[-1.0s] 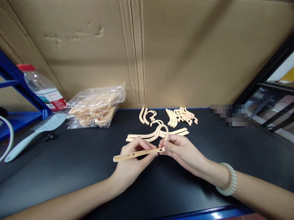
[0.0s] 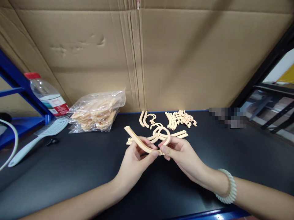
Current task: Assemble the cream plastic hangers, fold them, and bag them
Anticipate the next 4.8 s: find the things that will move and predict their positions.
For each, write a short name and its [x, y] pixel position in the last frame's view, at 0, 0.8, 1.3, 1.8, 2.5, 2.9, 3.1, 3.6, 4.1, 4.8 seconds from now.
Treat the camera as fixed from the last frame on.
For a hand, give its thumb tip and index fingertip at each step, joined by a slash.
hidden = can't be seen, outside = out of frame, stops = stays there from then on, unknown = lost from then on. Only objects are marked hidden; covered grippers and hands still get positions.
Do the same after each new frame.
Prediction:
cream plastic hanger arm: [140, 143] [141, 143] [139, 143] [135, 141] [136, 143] [135, 142] [135, 140] [139, 134] [143, 148] [144, 147]
cream plastic hanger hook: [166, 134] [159, 136] [157, 135] [154, 134] [151, 145] [154, 138] [153, 135] [161, 120] [161, 129] [159, 130]
cream plastic hanger arm: [169, 120] [170, 119] [171, 115] [161, 122] [168, 132] [169, 137] [169, 134] [179, 134] [175, 144] [176, 144]
left hand: [159, 152]/[150, 145] [160, 153]/[151, 146] [159, 151]/[149, 145] [157, 149]/[147, 142] [159, 154]/[149, 147] [157, 152]/[146, 148] [157, 152]/[146, 148] [144, 136]/[138, 132] [139, 148]/[135, 148] [137, 150]/[142, 147]
right hand: [160, 147]/[161, 150] [169, 126]/[166, 124] [179, 108]/[176, 110] [169, 136]/[167, 125] [159, 149]/[158, 144] [158, 152]/[159, 149] [157, 152]/[159, 150] [181, 135]/[183, 133] [179, 145]/[181, 143] [180, 145]/[179, 140]

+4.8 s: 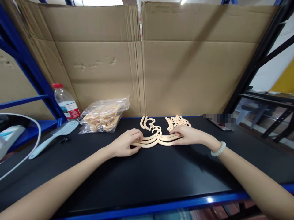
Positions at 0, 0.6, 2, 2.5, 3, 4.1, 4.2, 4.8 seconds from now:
cream plastic hanger arm: [144, 145] [146, 149] [147, 151] [147, 151] [147, 151] [147, 151] [147, 151] hidden
cream plastic hanger arm: [142, 122] [142, 122] [142, 122] [142, 122] [142, 123] [144, 127] [145, 130] [144, 136]
cream plastic hanger hook: [152, 122] [152, 122] [152, 122] [152, 122] [151, 122] [162, 126] [163, 125] [165, 133]
left hand: [138, 147]/[142, 144] [139, 148]/[142, 146] [142, 142]/[142, 142] [139, 128]/[142, 126] [143, 129]/[143, 128] [148, 139]/[152, 122] [149, 144]/[155, 123] [152, 142]/[148, 137]
right hand: [175, 144]/[175, 140] [175, 145]/[173, 141] [174, 136]/[172, 135] [160, 125]/[159, 124] [151, 126]/[149, 125] [165, 132]/[160, 132] [164, 134]/[161, 134] [162, 139]/[163, 137]

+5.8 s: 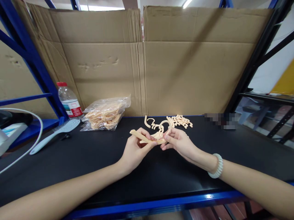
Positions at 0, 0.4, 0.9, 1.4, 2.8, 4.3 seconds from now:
cream plastic hanger arm: [145, 139] [144, 134] [141, 133] [140, 133] [139, 136] [138, 131]
cream plastic hanger hook: [167, 125] [164, 126] [151, 129] [160, 128] [154, 134] [155, 124]
cream plastic hanger arm: [170, 121] [170, 121] [169, 122] [170, 122] [163, 126] [170, 126]
left hand: [157, 141]/[150, 141] [156, 138]/[149, 132] [159, 141]/[152, 138] [158, 141]/[155, 139] [160, 145]/[156, 142] [157, 139]/[151, 138]
right hand: [162, 135]/[166, 138] [160, 138]/[162, 140] [167, 125]/[165, 126] [169, 125]/[167, 126] [161, 138]/[160, 136] [161, 139]/[165, 134]

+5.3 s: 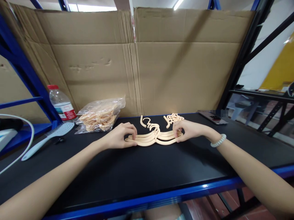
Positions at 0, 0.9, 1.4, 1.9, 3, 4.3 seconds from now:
cream plastic hanger arm: [142, 144] [147, 140] [147, 143] [147, 143] [148, 138] [140, 138]
cream plastic hanger arm: [170, 142] [164, 139] [169, 139] [169, 139] [164, 136] [167, 135]
cream plastic hanger arm: [142, 122] [142, 122] [142, 122] [142, 122] [142, 122] [132, 117]
cream plastic hanger hook: [147, 120] [147, 120] [147, 120] [147, 120] [147, 120] [158, 111]
left hand: [137, 143]/[134, 142] [146, 143]/[149, 134] [146, 144]/[149, 136] [146, 144]/[149, 137] [146, 138]/[149, 131] [133, 115]/[136, 118]
right hand: [177, 141]/[178, 140] [163, 139]/[160, 136] [201, 108]/[199, 111] [207, 112]/[205, 112] [157, 141]/[157, 128] [159, 109]/[157, 112]

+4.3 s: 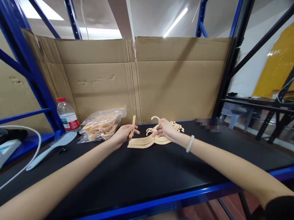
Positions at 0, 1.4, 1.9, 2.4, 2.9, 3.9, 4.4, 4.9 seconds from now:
cream plastic hanger arm: [133, 126] [138, 145] [137, 147] [136, 144] stops
cream plastic hanger hook: [157, 120] [155, 140] [155, 140] [156, 139] [152, 136] [149, 134] [148, 134] [147, 140]
cream plastic hanger arm: [165, 129] [165, 129] [165, 129] [165, 129] [165, 129] [167, 121] [157, 133] [155, 131]
left hand: [134, 124]/[137, 128] [151, 150]/[145, 148] [152, 152]/[146, 150] [153, 150]/[145, 149] [153, 148]/[146, 145] [151, 147]/[145, 145] [151, 148]/[144, 144] [152, 150]/[145, 146]
right hand: [157, 119]/[156, 121] [151, 146]/[152, 147] [150, 148]/[153, 148] [150, 147]/[153, 147] [149, 146]/[150, 148] [167, 121]/[164, 121] [156, 136]/[156, 129] [153, 141]/[152, 138]

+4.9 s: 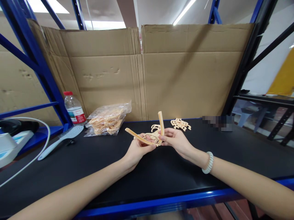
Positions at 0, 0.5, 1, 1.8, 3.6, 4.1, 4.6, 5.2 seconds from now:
cream plastic hanger arm: [140, 139] [140, 138] [139, 135] [148, 150] stops
cream plastic hanger hook: [153, 136] [154, 135] [152, 127] [161, 135] stops
cream plastic hanger arm: [162, 126] [163, 128] [168, 129] [176, 145] stops
white charger with cable: [5, 142] [5, 142] [5, 142] [5, 142] hidden [31, 147] [28, 153] [23, 165]
left hand: [158, 146]/[151, 142] [157, 145]/[149, 142] [154, 141]/[147, 138] [130, 131]/[131, 128] unknown
right hand: [159, 137]/[158, 134] [157, 141]/[159, 138] [160, 136]/[164, 132] [182, 145]/[181, 140] [172, 134]/[173, 135] [171, 135]/[173, 137] [172, 136]/[173, 138] [173, 132]/[174, 134]

